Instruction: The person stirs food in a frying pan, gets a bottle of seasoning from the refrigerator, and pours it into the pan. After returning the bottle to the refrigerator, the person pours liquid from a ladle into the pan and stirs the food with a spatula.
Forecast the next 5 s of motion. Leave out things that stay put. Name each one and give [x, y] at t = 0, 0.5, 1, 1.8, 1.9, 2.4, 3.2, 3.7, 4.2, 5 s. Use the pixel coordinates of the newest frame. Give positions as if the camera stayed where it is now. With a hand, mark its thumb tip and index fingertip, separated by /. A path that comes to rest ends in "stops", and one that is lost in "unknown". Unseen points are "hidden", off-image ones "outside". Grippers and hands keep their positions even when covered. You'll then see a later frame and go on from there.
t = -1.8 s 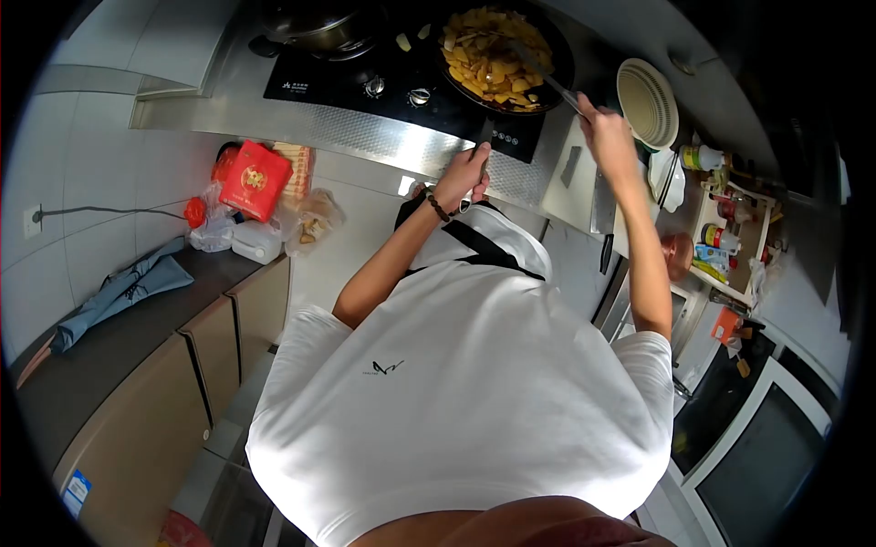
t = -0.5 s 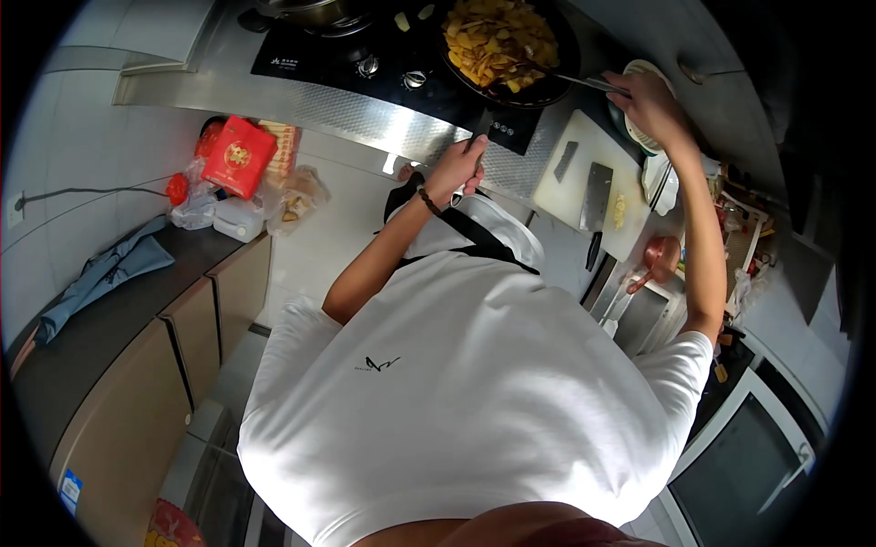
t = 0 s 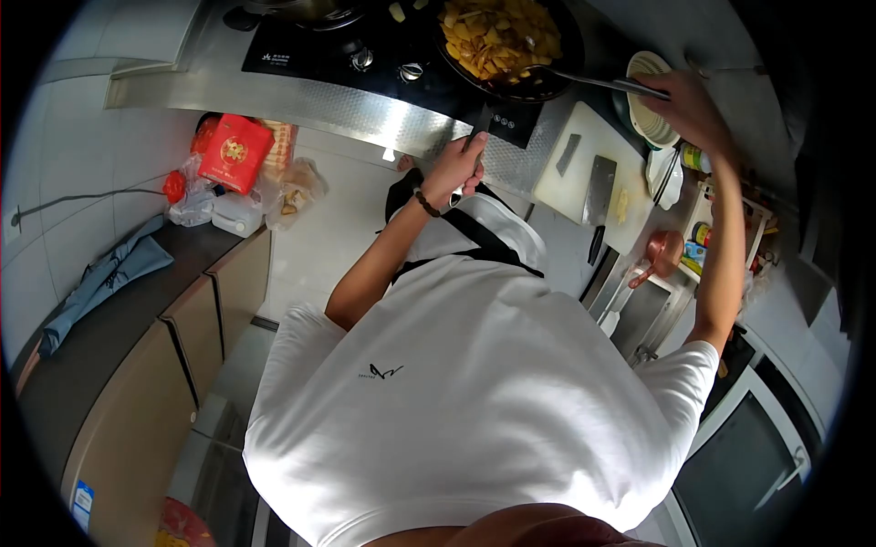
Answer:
long metal spatula: [589, 79] [603, 82] [588, 65] [574, 55] [575, 57] [603, 67] [579, 13] [567, 22] [589, 82] [581, 97]
right hand: [643, 101]/[635, 77] [664, 101]/[656, 78] [649, 95]/[642, 71] [606, 90]/[610, 72] [600, 91]/[606, 72] [622, 88]/[637, 93] [610, 4]/[628, 17] [572, 29]/[581, 29] [651, 117]/[647, 102] [598, 114]/[592, 93]

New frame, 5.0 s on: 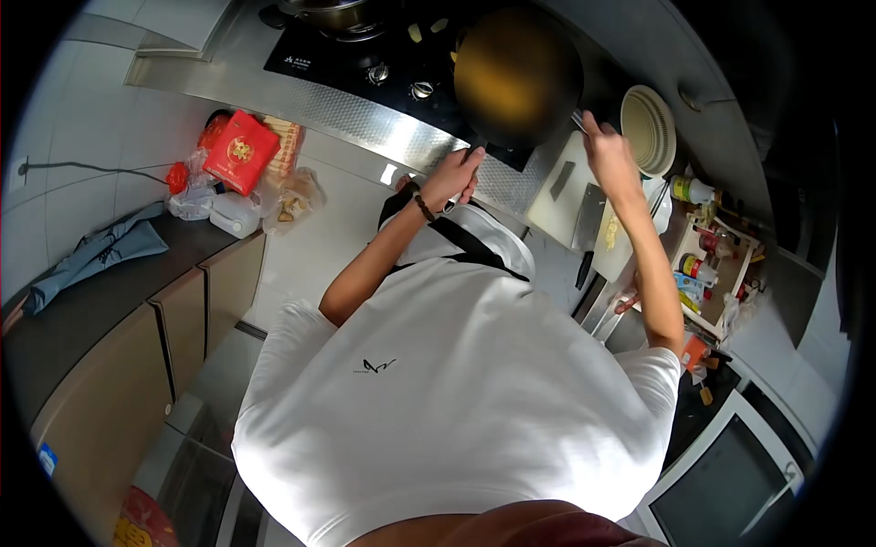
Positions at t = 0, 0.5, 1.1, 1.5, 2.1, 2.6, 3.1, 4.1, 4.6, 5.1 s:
long metal spatula: [576, 119] [579, 97] [538, 81] [595, 128] [624, 158] [629, 162] [625, 163] [624, 156] [634, 117] [608, 55]
left hand: [483, 151]/[477, 171] [484, 152]/[479, 170] [483, 151]/[478, 171] [489, 146]/[476, 171] [487, 153]/[472, 177] [494, 148]/[480, 175] [488, 158]/[473, 186] [484, 162]/[472, 189] [495, 143]/[484, 165] [496, 147]/[482, 168]
right hand: [590, 135]/[586, 116] [584, 119]/[581, 101] [577, 134]/[574, 112] [610, 155]/[615, 137] [631, 187]/[644, 175] [633, 187]/[646, 175] [626, 184]/[639, 176] [631, 180]/[643, 170] [645, 130]/[655, 140] [620, 38]/[630, 43]

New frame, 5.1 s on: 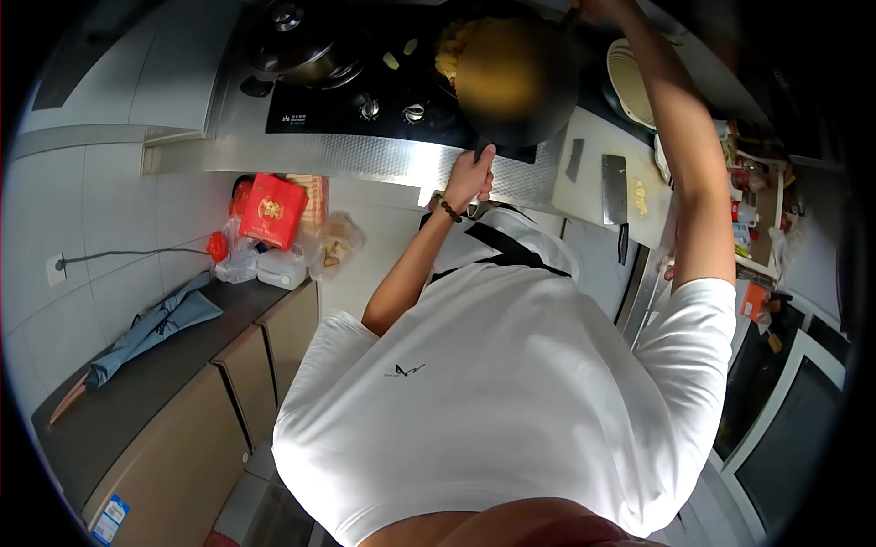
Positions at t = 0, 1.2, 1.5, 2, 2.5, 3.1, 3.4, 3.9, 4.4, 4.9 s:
black frying pan with potato slices: [498, 57] [495, 65] [490, 61] [491, 63] [490, 65] stops
long metal spatula: [568, 21] [575, 85] [566, 69] [570, 82] [562, 76] [574, 47] [539, 12] [533, 54] [548, 89] [504, 57]
right hand: outside/[583, 0] [611, 98]/[603, 81] [581, 89]/[581, 77] [617, 108]/[606, 86] [604, 102]/[598, 83] [584, 59]/[594, 54] [564, 16]/[577, 15] [551, 60]/[539, 47] [601, 97]/[590, 80] [544, 86]/[540, 67]

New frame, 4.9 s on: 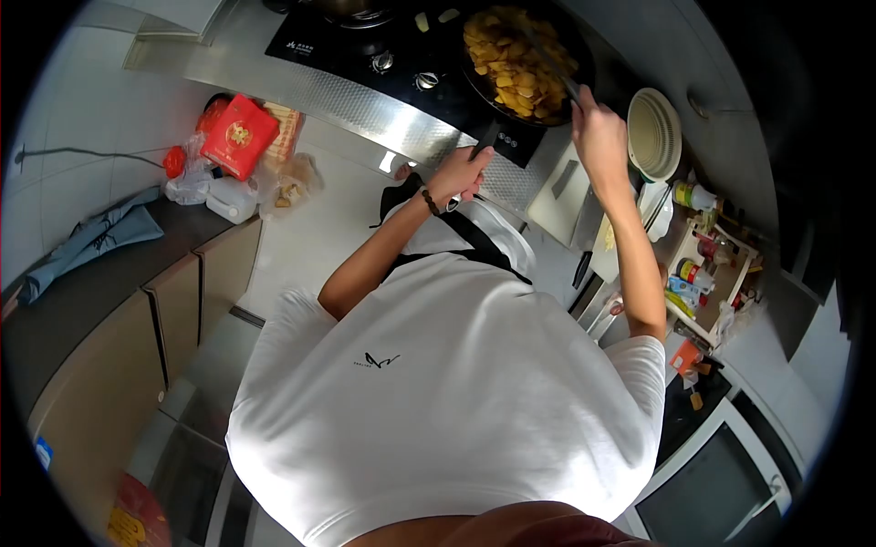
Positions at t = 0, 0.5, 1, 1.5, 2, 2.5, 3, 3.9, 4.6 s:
long metal spatula: [553, 66] [601, 134] [597, 110] [596, 102] [592, 95] [579, 100] [586, 105] [589, 97] [584, 124]
right hand: [580, 107]/[583, 89] [625, 164]/[623, 139] [649, 160]/[647, 137] [642, 127]/[639, 109] [640, 114]/[633, 93] [622, 121]/[621, 107] [625, 127]/[625, 109] [610, 136]/[616, 120] [619, 171]/[618, 149]

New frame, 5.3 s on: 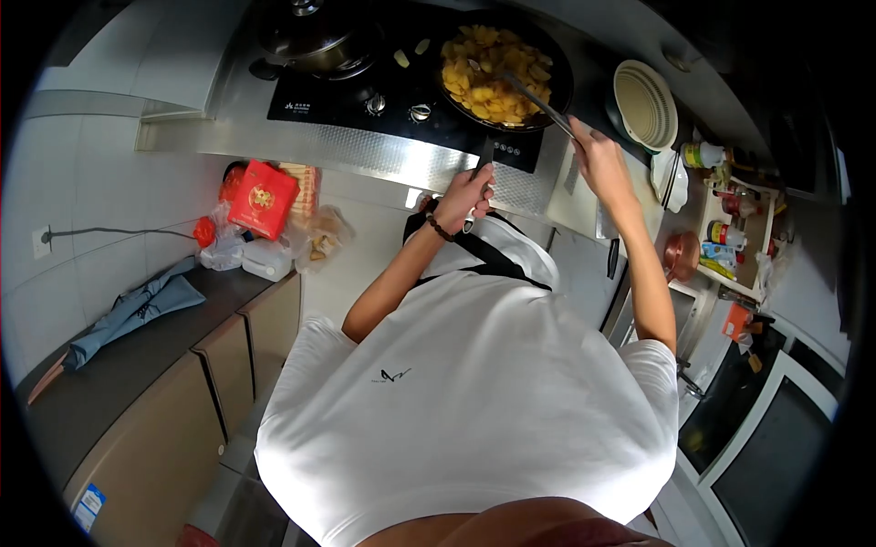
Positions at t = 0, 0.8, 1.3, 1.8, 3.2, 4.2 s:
long metal spatula: [534, 98] [567, 114] [577, 110] [600, 57] [566, 108] [566, 106]
right hand: [580, 144]/[573, 120] [601, 176]/[608, 169] [603, 172]/[609, 168] [621, 66]/[627, 72] [627, 134]/[623, 115] [625, 138]/[625, 121]

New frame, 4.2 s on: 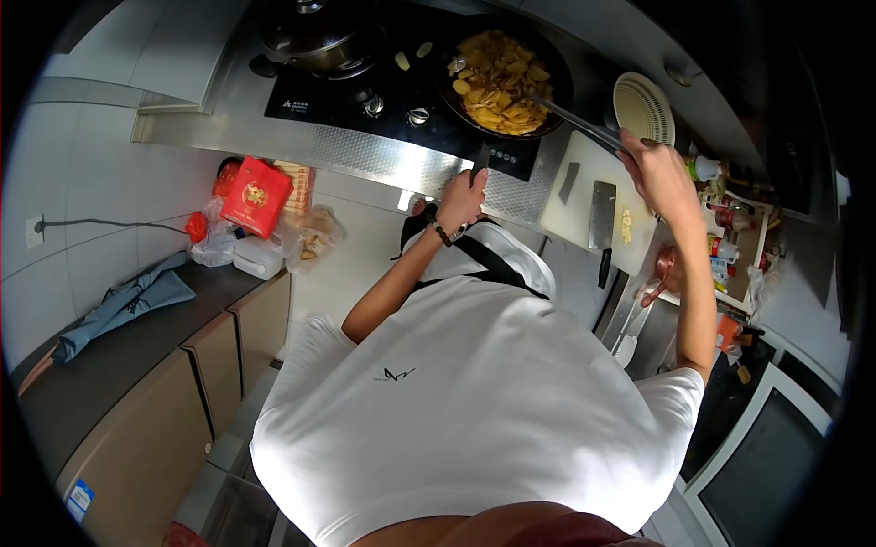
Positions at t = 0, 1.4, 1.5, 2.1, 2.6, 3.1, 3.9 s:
long metal spatula: [568, 118] [575, 52] [567, 45] [537, 75] [579, 113] [575, 102] [572, 107]
right hand: [625, 151]/[626, 135] [596, 46]/[601, 49] [589, 34]/[596, 40] [562, 94]/[566, 85] [641, 137]/[638, 122] [615, 122]/[620, 116] [615, 111]/[612, 97]

